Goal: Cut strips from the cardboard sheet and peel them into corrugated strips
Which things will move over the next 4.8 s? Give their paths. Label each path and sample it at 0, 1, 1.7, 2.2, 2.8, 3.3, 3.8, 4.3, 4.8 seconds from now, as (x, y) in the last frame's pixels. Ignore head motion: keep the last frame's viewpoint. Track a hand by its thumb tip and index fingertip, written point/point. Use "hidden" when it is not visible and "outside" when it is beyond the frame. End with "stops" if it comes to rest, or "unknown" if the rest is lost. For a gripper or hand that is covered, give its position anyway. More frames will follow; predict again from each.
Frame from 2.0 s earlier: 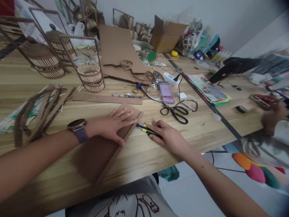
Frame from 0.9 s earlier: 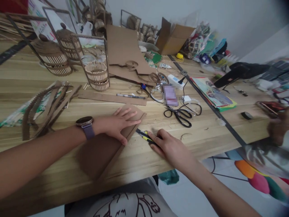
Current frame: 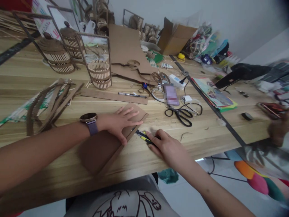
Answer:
rectangular brown cardboard sheet: (110, 140) hidden (112, 139) (112, 139) (124, 131) (122, 127) stops
black and yellow utility knife: (152, 142) (149, 132) (147, 137) (148, 142) (174, 132) (157, 130) (143, 132) (140, 132) (152, 129)
right hand: (150, 144)/(146, 133) (148, 135)/(142, 125) (146, 140)/(142, 130) (147, 145)/(142, 133) (171, 136)/(170, 132) (152, 133)/(149, 127) (138, 134)/(136, 131) (137, 131)/(135, 132) (150, 127)/(148, 130)

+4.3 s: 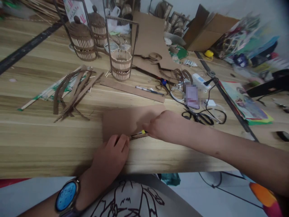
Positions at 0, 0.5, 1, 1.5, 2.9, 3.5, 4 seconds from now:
rectangular brown cardboard sheet: (133, 121) (134, 122) (139, 124) (136, 124) (140, 125) stops
black and yellow utility knife: (153, 130) (165, 129) (188, 130) (175, 134) (143, 136) (140, 139) (137, 140)
left hand: (118, 144)/(126, 139) (114, 146)/(125, 138) (112, 145)/(125, 139) (112, 146)/(124, 140) (108, 148)/(113, 142) stops
right hand: (151, 129)/(148, 129) (164, 126)/(161, 129) (179, 129)/(182, 130) (169, 132)/(170, 131) (135, 139)/(140, 135) (141, 139)/(139, 139) (144, 143)/(138, 145)

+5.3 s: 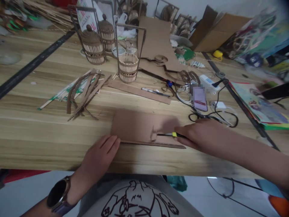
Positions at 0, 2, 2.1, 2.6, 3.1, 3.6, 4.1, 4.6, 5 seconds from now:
rectangular brown cardboard sheet: (145, 128) (151, 130) (151, 130) (152, 125) (153, 125) (155, 145) (158, 142) (152, 126) (152, 135)
black and yellow utility knife: (184, 136) (171, 145) (167, 140) (142, 141) (138, 141) (146, 140) (159, 118) (210, 97) (193, 115)
left hand: (111, 147)/(120, 141) (116, 147)/(120, 142) (114, 147)/(120, 142) (116, 149)/(120, 144) (115, 148)/(120, 144) (116, 147)/(120, 144) (122, 143)/(127, 140) (125, 140)/(125, 144) (142, 168)/(153, 174)
right hand: (176, 136)/(180, 137) (168, 143)/(168, 144) (161, 141)/(162, 140) (135, 141)/(139, 140) (141, 142)/(137, 143) (138, 141)/(143, 141) (151, 119)/(154, 115) (194, 94)/(193, 95) (182, 116)/(186, 118)

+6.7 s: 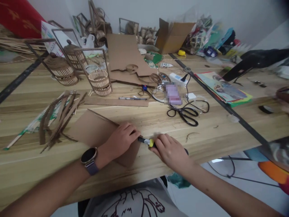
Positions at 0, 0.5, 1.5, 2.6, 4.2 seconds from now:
rectangular brown cardboard sheet: (105, 136) (105, 135) (102, 135) (104, 135) (118, 119)
black and yellow utility knife: (163, 146) (163, 141) (160, 137) (160, 121) (159, 121)
narrow cardboard strip: (113, 123) (113, 123) (111, 123) (116, 122) (127, 96)
left hand: (136, 137)/(139, 135) (135, 139)/(136, 139) (132, 136)/(134, 136) (130, 135)/(136, 132) (121, 141)/(134, 130)
right hand: (150, 147)/(156, 146) (151, 146)/(154, 140) (150, 144)/(154, 138) (150, 124)/(153, 118) (148, 124)/(148, 128)

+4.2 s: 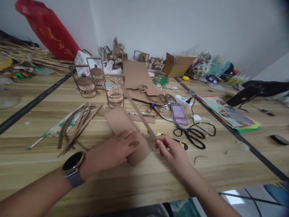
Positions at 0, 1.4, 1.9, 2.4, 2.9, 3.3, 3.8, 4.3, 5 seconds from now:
narrow cardboard strip: (138, 112) (125, 133) (134, 137) (140, 132) (139, 130) (125, 119) (111, 117) (108, 122) (108, 122)
left hand: (128, 155)/(141, 145) (132, 146)/(128, 151) (135, 155)/(134, 162) (130, 150)/(133, 158) (132, 155)/(131, 159) (127, 147)/(126, 149) (125, 142)/(123, 144) (124, 139)/(122, 141) (125, 142)/(122, 144)

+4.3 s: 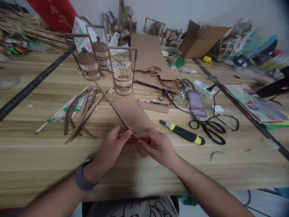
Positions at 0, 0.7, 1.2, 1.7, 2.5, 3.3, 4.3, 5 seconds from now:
narrow cardboard strip: (116, 110) (116, 110) (117, 110) (118, 110) (112, 99) (119, 99) (138, 112) (143, 119)
left hand: (135, 131)/(132, 131) (136, 133)/(132, 134) (137, 134)/(132, 136) (137, 135)/(131, 136) (136, 136)/(131, 137) (136, 137)/(133, 136) (138, 143)/(138, 151) (136, 146)/(133, 156)
right hand: (140, 140)/(135, 140) (140, 142)/(137, 143) (139, 142)/(137, 144) (140, 143)/(138, 146) (140, 143)/(137, 146) (141, 144)/(140, 148) (141, 141)/(141, 144) (144, 146)/(144, 148)

